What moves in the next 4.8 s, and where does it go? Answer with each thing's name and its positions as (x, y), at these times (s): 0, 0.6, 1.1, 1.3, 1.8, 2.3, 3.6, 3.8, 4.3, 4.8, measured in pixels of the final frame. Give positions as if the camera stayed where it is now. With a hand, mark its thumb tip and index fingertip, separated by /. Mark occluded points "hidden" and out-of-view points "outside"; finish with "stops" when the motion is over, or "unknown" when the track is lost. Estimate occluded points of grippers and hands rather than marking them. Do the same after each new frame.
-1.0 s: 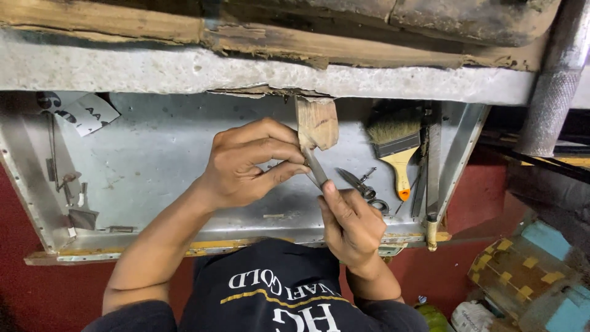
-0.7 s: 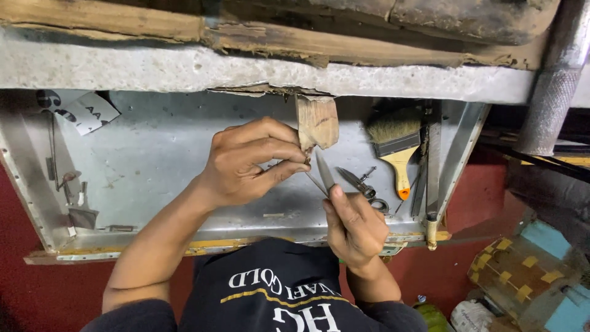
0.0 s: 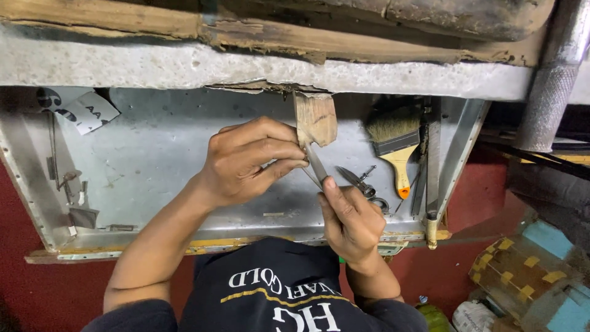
wide tapered metal file: (317, 168) (318, 166) (317, 164) (325, 156) (314, 162) (311, 166) (326, 178) (311, 177) (311, 175) (304, 161)
right hand: (326, 192)/(323, 181) (324, 188)/(324, 180) (327, 191)/(326, 180) (331, 183)/(331, 173) (326, 189)/(324, 175) (325, 193)/(320, 179) (328, 200)/(329, 187) (322, 206)/(318, 192) (323, 207)/(319, 190) (319, 196)/(314, 180)

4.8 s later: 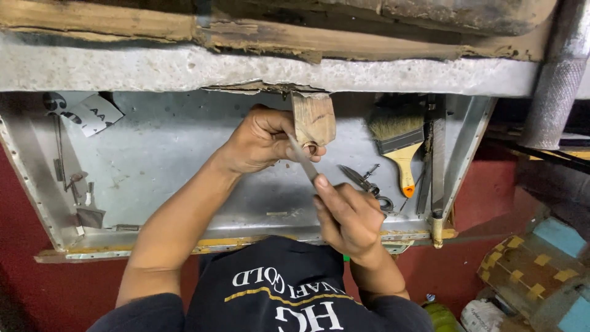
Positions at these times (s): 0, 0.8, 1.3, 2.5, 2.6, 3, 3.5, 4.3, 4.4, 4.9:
small gold ring: (310, 148) (309, 147) (309, 148) (308, 149) (308, 148) (299, 153) (293, 166) (287, 190) (286, 181) (283, 162)
wide tapered metal file: (304, 160) (293, 143) (290, 146) (296, 145) (291, 143) (310, 153) (335, 153) (344, 198) stops
paintbrush with orange-tipped handle: (402, 147) (402, 147) (402, 147) (402, 147) (402, 147) (402, 147) (402, 147) (404, 146) (410, 151) (386, 147)
left hand: (301, 158)/(298, 154) (297, 156)/(294, 154) (300, 155)/(296, 153) (301, 159)/(294, 155) (300, 156)/(293, 157) (296, 160)/(292, 158) (301, 177)/(285, 163) (293, 199)/(272, 199) (289, 189)/(285, 187) (288, 170)/(280, 156)
right hand: (319, 196)/(315, 180) (310, 181)/(303, 160) (309, 187)/(301, 167) (310, 186)/(305, 166) (308, 184)/(304, 162) (320, 187)/(318, 170) (337, 180)/(337, 166) (399, 170)/(416, 154) (409, 179)/(417, 163) (392, 171)/(398, 159)

